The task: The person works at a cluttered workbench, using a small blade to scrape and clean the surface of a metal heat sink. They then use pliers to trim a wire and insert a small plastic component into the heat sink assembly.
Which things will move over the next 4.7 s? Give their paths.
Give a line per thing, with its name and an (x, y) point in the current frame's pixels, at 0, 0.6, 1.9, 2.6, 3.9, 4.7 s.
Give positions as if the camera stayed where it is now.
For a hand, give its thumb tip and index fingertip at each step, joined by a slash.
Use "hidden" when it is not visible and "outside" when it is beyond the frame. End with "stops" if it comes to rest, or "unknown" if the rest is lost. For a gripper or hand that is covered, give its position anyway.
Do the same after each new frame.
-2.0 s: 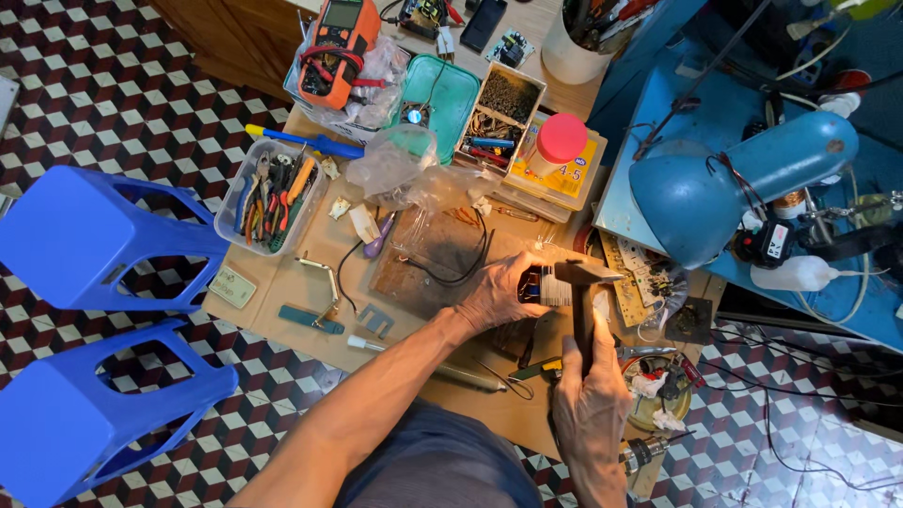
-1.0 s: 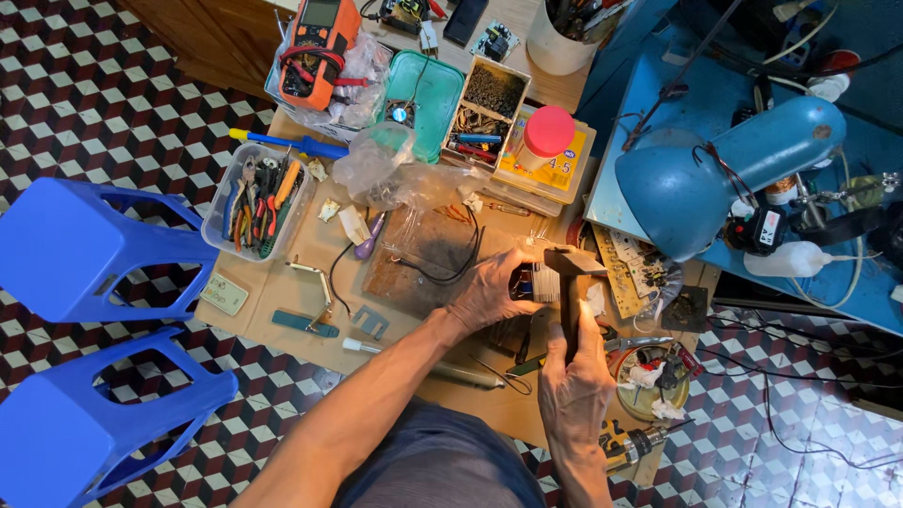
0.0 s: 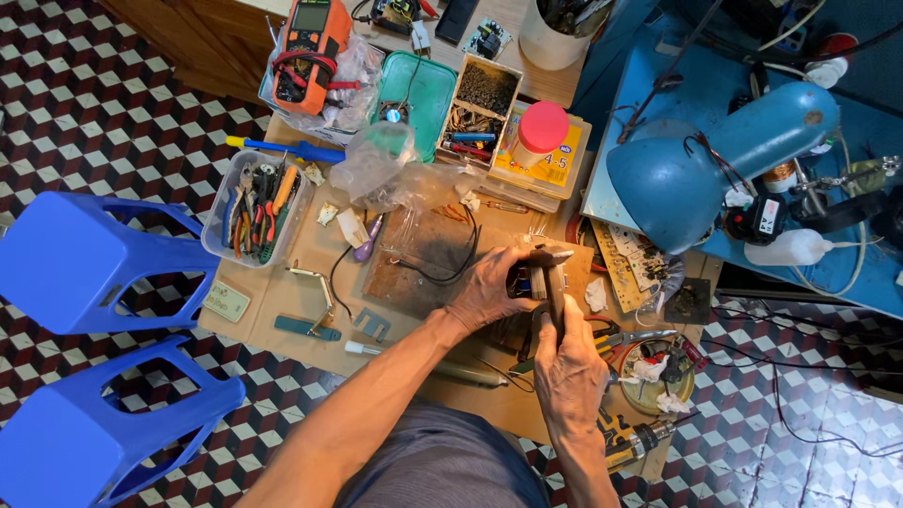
wooden-handled hammer: (552, 288) (560, 313) (562, 352) stops
clear plastic bag of metal plates: (394, 172) (394, 172) (394, 172) (394, 172) (393, 190) (373, 271)
E-shaped metal plate: (372, 325) (372, 325) (372, 325) (381, 332) (393, 280) hidden
left hand: (540, 307)/(525, 253) (541, 304)/(525, 258) (373, 379)/(373, 389) (381, 344)/(361, 317) (381, 225)/(338, 187) (284, 266)/(288, 250)
right hand: (551, 320)/(569, 293) (556, 346)/(570, 321) (537, 396)/(539, 371) (526, 408)/(532, 388) (484, 396)/(492, 378) (392, 301)/(400, 286)

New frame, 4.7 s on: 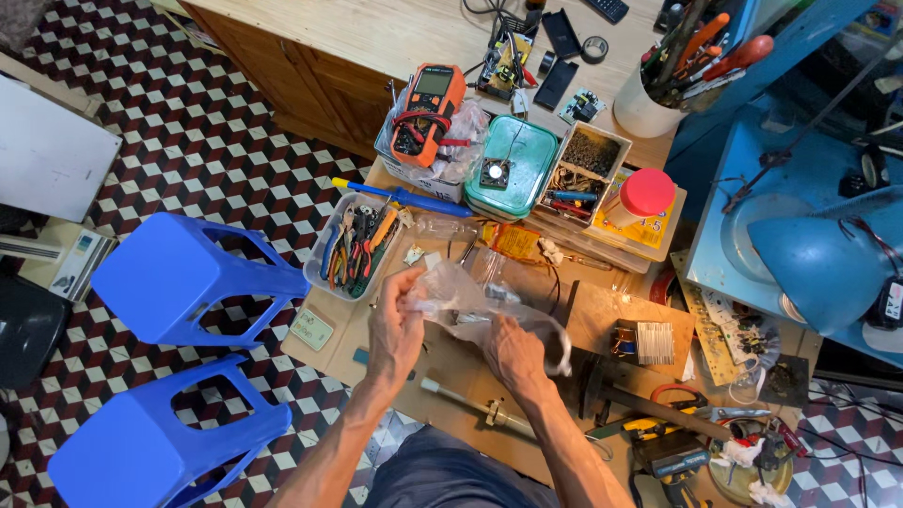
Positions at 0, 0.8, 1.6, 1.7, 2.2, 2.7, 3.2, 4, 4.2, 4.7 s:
clear plastic bag of metal plates: (466, 299) (490, 326) (487, 290) (483, 293) (484, 287) (474, 294) (484, 300) (480, 289) (480, 282) (515, 275)
stack of thin metal plates: hidden hidden hidden hidden hidden hidden hidden (486, 296) (493, 300) (518, 334)
left hand: (423, 287)/(424, 272) (528, 302)/(532, 293) (494, 301)/(495, 295) (497, 297)/(498, 291) (505, 275)/(505, 268) (490, 305)/(490, 295) (479, 312)/(478, 301) (473, 293)/(469, 289) (489, 304)/(488, 296) (510, 343)/(514, 344)
right hand: (490, 330)/(497, 316) (554, 375)/(560, 341) (537, 332)/(547, 306) (530, 342)/(530, 333) (538, 344)/(542, 333) (514, 366)/(517, 367) (536, 373)/(539, 373) (543, 368)/(544, 368) (549, 359)/(549, 348) (597, 339)/(582, 327)

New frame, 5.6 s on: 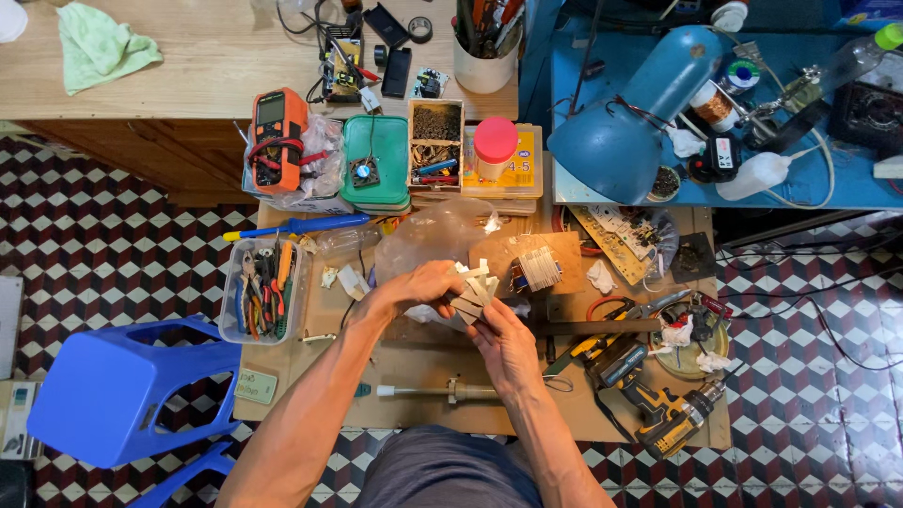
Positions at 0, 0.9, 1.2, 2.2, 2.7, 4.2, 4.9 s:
stack of thin metal plates: (473, 292) (610, 343) (620, 334) (590, 340) (521, 373) (467, 317) (477, 318)
left hand: (461, 285)/(460, 288) (605, 307)/(601, 321) (598, 293)/(615, 307) (592, 301)/(603, 312) (517, 339)/(538, 336) (441, 282)/(466, 288) (468, 287)/(494, 292)
right hand: (490, 306)/(480, 293) (635, 327)/(629, 307) (655, 323)/(633, 313) (663, 341)/(636, 325) (564, 352)/(571, 364) (484, 317)/(479, 315) (502, 306)/(495, 308)

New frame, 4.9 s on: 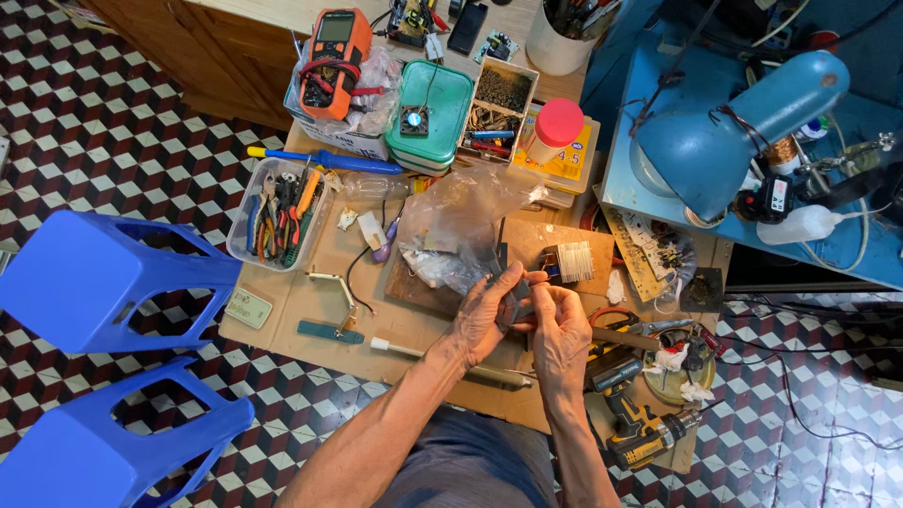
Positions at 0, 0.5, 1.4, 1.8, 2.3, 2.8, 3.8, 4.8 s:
stack of thin metal plates: (514, 296) (495, 300) (469, 312) (463, 314) (452, 317) (423, 328) (384, 345) (486, 226)
shiny E-shaped metal plate: hidden hidden (496, 302) (499, 298) (511, 324) (487, 314) (421, 249) hidden
left hand: (515, 264)/(535, 276) (481, 260)/(500, 271) (469, 272)/(488, 281) (461, 276)/(479, 283) (452, 283)/(468, 290) (427, 301)/(441, 312) (387, 325)/(402, 329) (499, 235)/(494, 242)
right hand: (543, 290)/(532, 291) (516, 301)/(521, 301) (521, 304)/(513, 306) (512, 313)/(513, 301) (527, 342)/(534, 336) (495, 330)/(500, 330) (437, 251)/(445, 250) (567, 333)/(559, 322)

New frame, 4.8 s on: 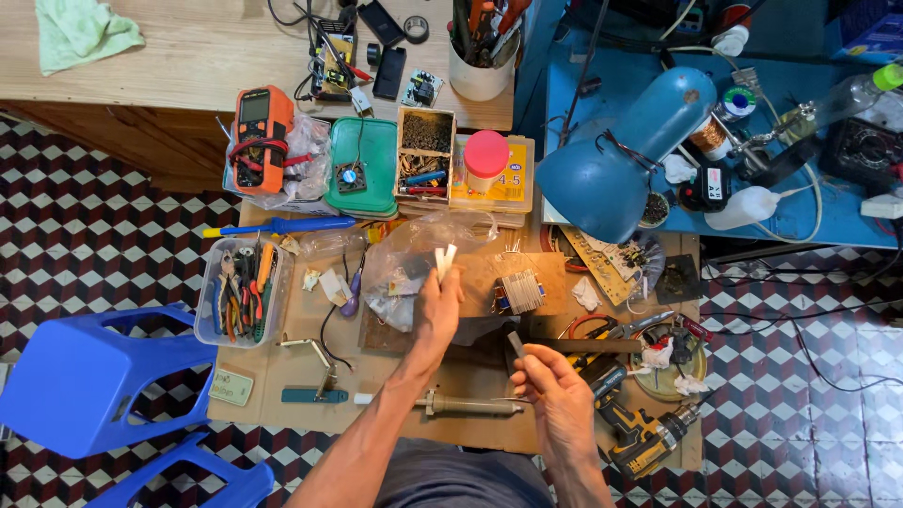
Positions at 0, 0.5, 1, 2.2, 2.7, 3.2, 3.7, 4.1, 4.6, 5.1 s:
stack of thin metal plates: (444, 262) (487, 258) (538, 328) (550, 343) (561, 357) (571, 360) (584, 300) (534, 275) stops
thin flat metal strip: (516, 346) (566, 318) (587, 289) (600, 307) (610, 330) hidden hidden hidden hidden (519, 275)
left hand: (457, 270)/(456, 275) (487, 270)/(493, 246) (542, 341)/(541, 351) (542, 295)/(554, 285) (546, 303)/(561, 298) (573, 307)/(591, 299) (551, 302)/(530, 263) (517, 313)/(519, 267) (517, 317)/(506, 270) (513, 314)/(503, 271)
right hand: (534, 361)/(527, 349) (580, 335)/(576, 322) (592, 304)/(582, 296) (598, 320)/(582, 316) (617, 346)/(609, 338) (570, 373)/(581, 360) (579, 314)/(594, 296) (543, 280)/(549, 274) (554, 275)/(553, 268) (532, 282)/(533, 273)

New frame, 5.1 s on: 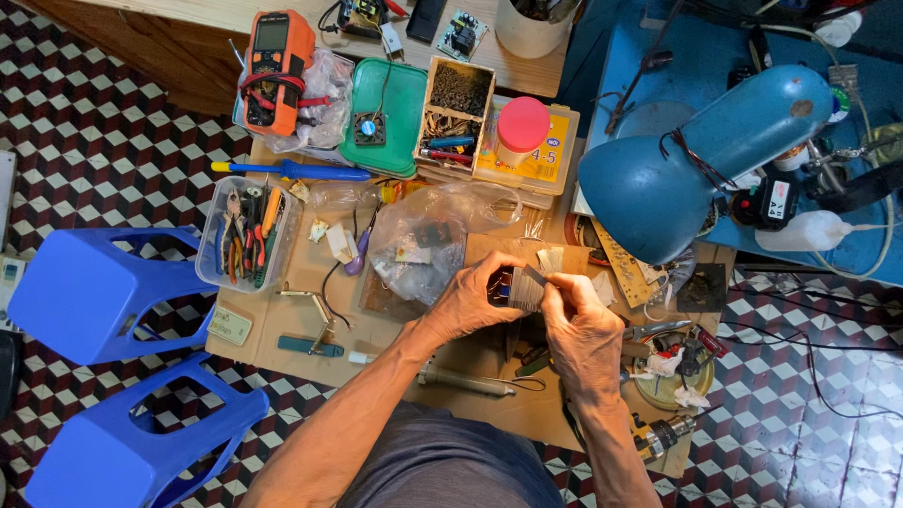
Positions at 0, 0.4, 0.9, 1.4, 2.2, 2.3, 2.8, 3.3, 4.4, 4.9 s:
thin flat metal strip: (536, 277) (530, 276) hidden hidden hidden hidden hidden (556, 290) (564, 297) (541, 279)
right hand: (550, 287)/(553, 276) (542, 288)/(546, 279) (528, 277)/(537, 279) (514, 260)/(521, 259) (512, 271)/(531, 301) (511, 272)/(532, 304) (515, 275)/(537, 316) (557, 287)/(576, 289) (574, 306)/(577, 295) (554, 288)/(559, 285)

